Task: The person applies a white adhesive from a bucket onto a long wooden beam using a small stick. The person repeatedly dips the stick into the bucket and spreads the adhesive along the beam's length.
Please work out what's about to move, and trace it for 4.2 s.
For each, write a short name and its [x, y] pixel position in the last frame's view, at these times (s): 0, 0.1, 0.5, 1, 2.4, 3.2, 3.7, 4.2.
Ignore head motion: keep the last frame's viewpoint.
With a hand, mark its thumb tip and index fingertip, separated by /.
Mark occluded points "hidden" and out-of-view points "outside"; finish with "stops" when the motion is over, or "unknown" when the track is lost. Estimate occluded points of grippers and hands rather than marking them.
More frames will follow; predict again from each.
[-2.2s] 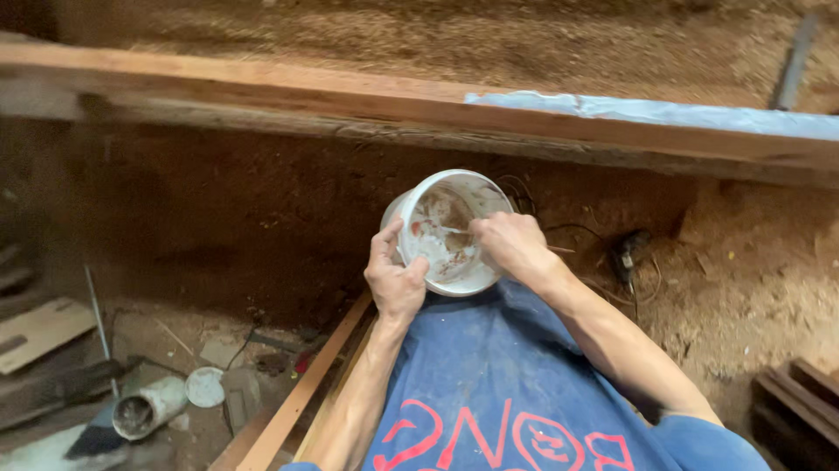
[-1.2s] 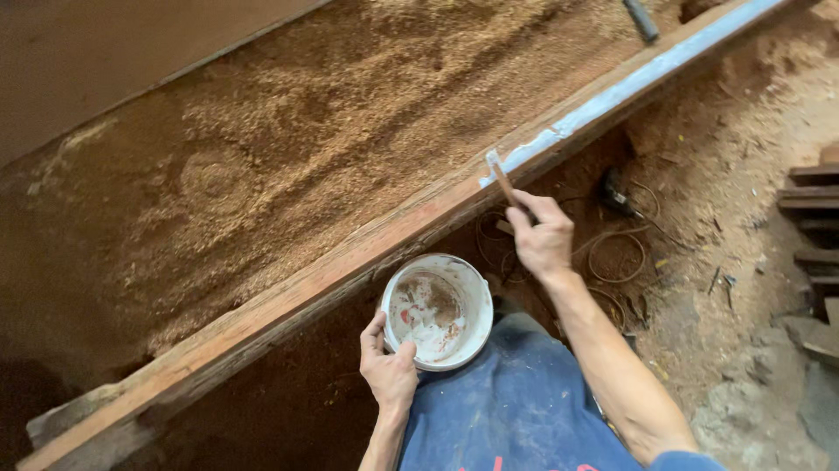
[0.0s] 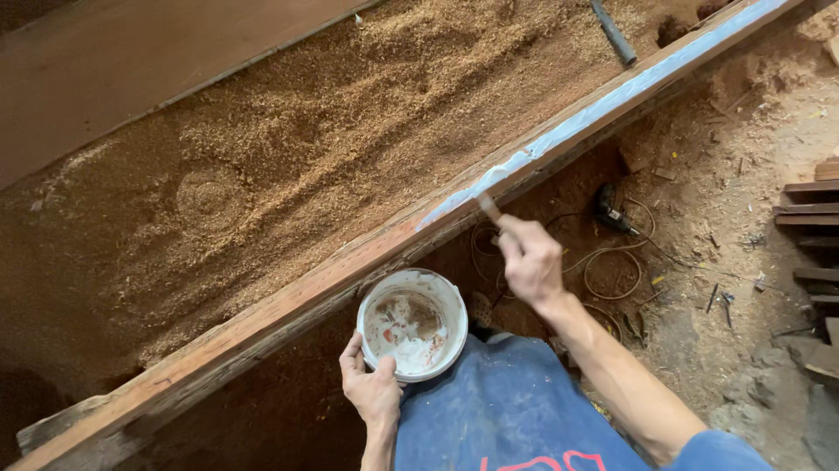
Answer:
white plastic adhesive bucket: [413, 324] [410, 331] [406, 319] [400, 326] [411, 324] [437, 321] [417, 330] [375, 394]
small wooden spreading stick: [494, 215] [529, 190] [431, 245] [537, 186] [440, 226] [466, 211] [464, 201] [351, 329]
left hand: [388, 360]/[361, 336] [386, 362]/[357, 337] [384, 357]/[355, 333] [376, 357]/[345, 333] [382, 354]/[356, 328] [425, 358]/[387, 344] [408, 372]/[368, 362] [356, 434]/[325, 414]
right hand: [507, 237]/[503, 221] [533, 206]/[532, 190] [444, 264]/[434, 246] [540, 203]/[539, 188] [456, 249]/[450, 230] [482, 238]/[464, 208] [472, 222]/[469, 203] [374, 354]/[352, 337]

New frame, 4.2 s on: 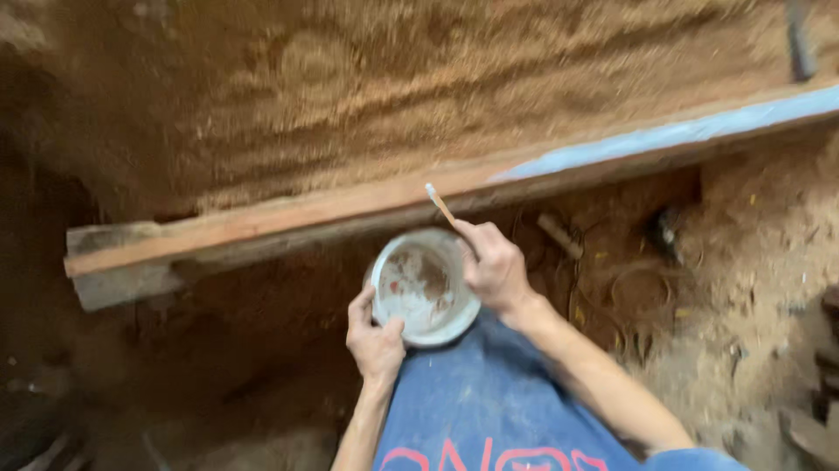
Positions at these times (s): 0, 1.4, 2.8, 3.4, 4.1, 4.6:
white plastic adhesive bucket: [425, 288] [389, 295] [428, 272] [476, 267] [453, 259] [400, 263]
small wooden spreading stick: [448, 215] [559, 202] [594, 182] [497, 255] [476, 266] [493, 180]
left hand: [394, 312]/[372, 283] [350, 312]/[336, 276] [391, 290]/[372, 255] [444, 300]/[421, 267] [426, 290]/[402, 261] [361, 286]/[344, 253]
right hand: [458, 247]/[446, 222] [555, 228]/[561, 212] [608, 197]/[595, 160] [512, 264]/[500, 255] [490, 268]/[479, 263] [498, 199]/[504, 184]

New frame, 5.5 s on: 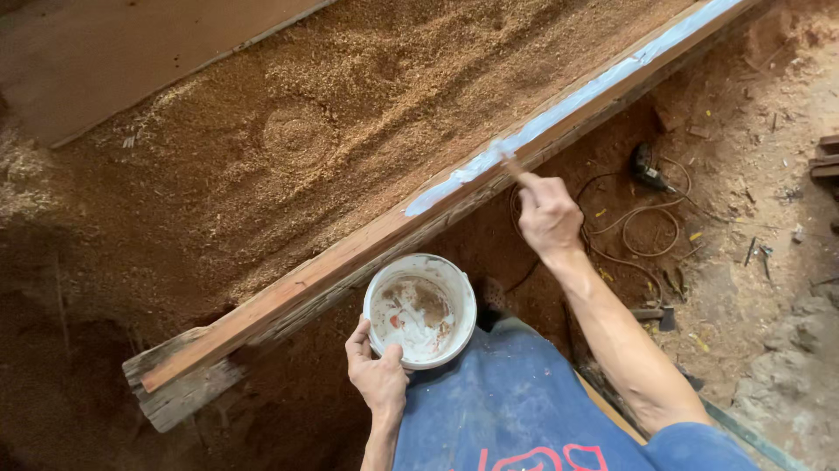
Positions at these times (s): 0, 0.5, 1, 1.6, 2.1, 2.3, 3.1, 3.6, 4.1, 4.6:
white plastic adhesive bucket: [419, 311] [437, 304] [442, 312] [444, 316] [438, 316] [437, 318] [435, 321] [421, 317] [429, 325] [421, 317]
small wooden spreading stick: [518, 171] [467, 205] [509, 179] [434, 229] [495, 186] [549, 156] [453, 167] [449, 306] [453, 328] [424, 233]
left hand: [394, 346]/[368, 321] [414, 338]/[383, 316] [423, 347]/[391, 327] [426, 353]/[398, 333] [421, 355]/[392, 336] [419, 354]/[387, 337] [424, 361]/[394, 346] [414, 358]/[383, 342] [422, 363]/[394, 347] [416, 356]/[383, 345]
right hand: [526, 190]/[524, 175] [477, 221]/[470, 207] [525, 190]/[509, 169] [446, 245]/[438, 230] [518, 191]/[491, 171] [555, 169]/[542, 142] [443, 166]/[447, 171] [467, 299]/[454, 302] [450, 333]/[449, 326] [441, 240]/[432, 229]

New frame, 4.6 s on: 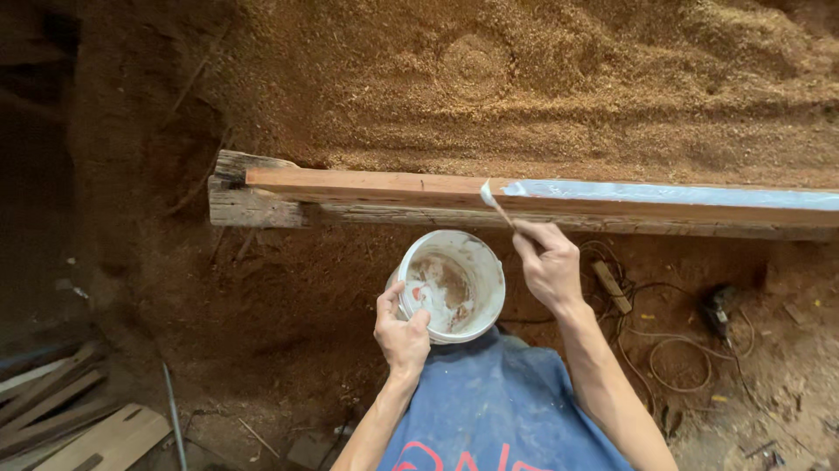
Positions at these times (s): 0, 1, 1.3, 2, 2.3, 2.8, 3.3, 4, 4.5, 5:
white plastic adhesive bucket: [448, 285] [405, 285] [390, 292] [389, 301] [393, 307] [398, 304] [407, 306] [398, 309] [377, 299] [382, 302]
small wooden spreading stick: [509, 220] [427, 213] [450, 216] [508, 229] [411, 251] [403, 310] [480, 230] [449, 217] [487, 227] [440, 227]
left hand: [421, 312]/[401, 284] [377, 313]/[358, 285] [356, 314]/[340, 285] [354, 325]/[340, 295] [358, 332]/[344, 305] [368, 336]/[351, 306] [378, 335]/[356, 307] [363, 334]/[345, 303] [339, 324]/[328, 293] [345, 323]/[334, 291]
right hand: [518, 236]/[518, 221] [430, 227]/[430, 211] [448, 239]/[451, 221] [500, 244]/[506, 212] [423, 278]/[420, 261] [410, 317]/[414, 311] [494, 250]/[491, 234] [445, 237]/[449, 222] [478, 245]/[486, 226] [438, 251]/[444, 230]

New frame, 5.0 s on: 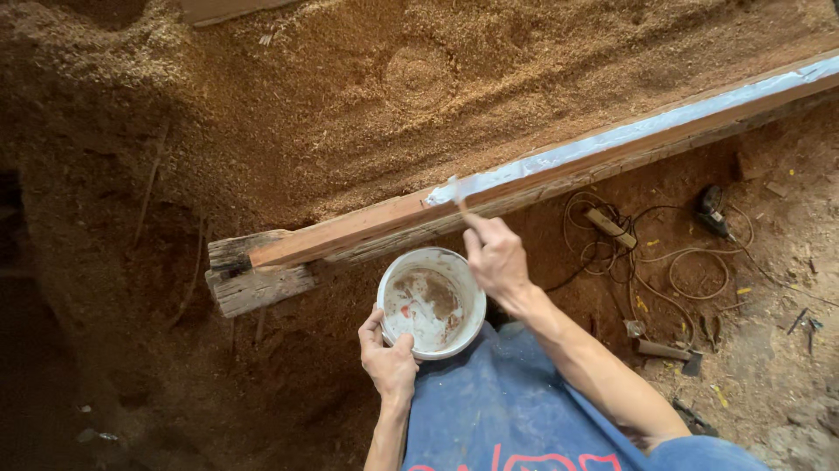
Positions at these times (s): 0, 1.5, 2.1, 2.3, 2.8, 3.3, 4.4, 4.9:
white plastic adhesive bucket: [431, 302] [422, 306] [418, 298] [420, 300] [418, 308] [387, 315] [402, 324] [397, 329]
small wooden spreading stick: [464, 211] [464, 291] [413, 216] [429, 205] [368, 243] [396, 294] [337, 251] [296, 268]
left hand: [406, 336]/[382, 311] [413, 343]/[385, 328] [408, 338]/[379, 325] [409, 340]/[382, 327] [410, 345]/[383, 329] [384, 357]/[355, 344] [395, 362]/[368, 352] [390, 368]/[363, 356]
right hand: [471, 233]/[468, 213] [443, 323]/[454, 308] [428, 233]/[416, 215] [439, 226]/[431, 210] [381, 259]/[371, 241] [416, 289]/[399, 296] [356, 268]/[327, 251] [312, 283]/[301, 269]

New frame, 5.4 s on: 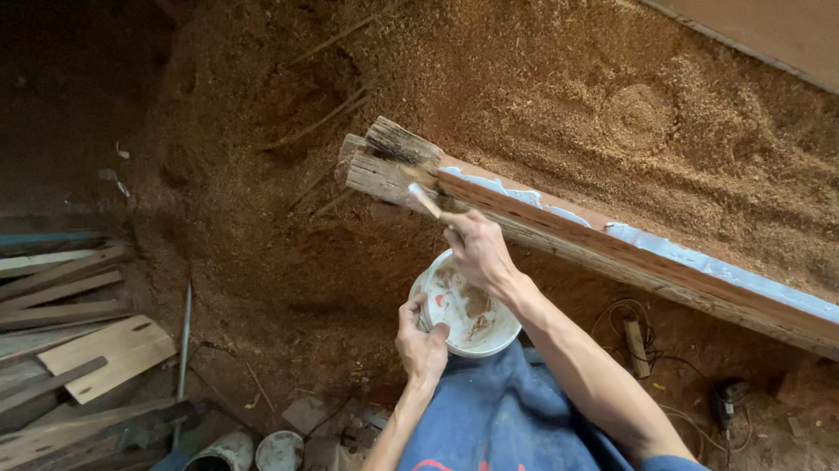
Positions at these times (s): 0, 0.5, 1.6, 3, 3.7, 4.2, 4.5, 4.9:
white plastic adhesive bucket: [468, 302] [482, 300] [426, 226] [454, 236] [464, 264] [442, 266] [451, 282] [470, 287]
small wooden spreading stick: [437, 211] [498, 310] [445, 100] [573, 173] [492, 204] [431, 165] [431, 174] [500, 197]
left hand: [441, 328]/[423, 300] [454, 324]/[442, 294] [402, 259]/[375, 241] [423, 261]/[399, 239] [439, 291]/[415, 269] [417, 296]/[395, 273] [424, 304]/[404, 277] [445, 309]/[428, 282]
right hand: [449, 231]/[440, 218] [476, 310]/[482, 304] [444, 106]/[431, 102] [598, 180]/[578, 167] [510, 209]/[495, 206] [436, 193]/[432, 172] [428, 194]/[428, 167] [494, 216]/[497, 181]

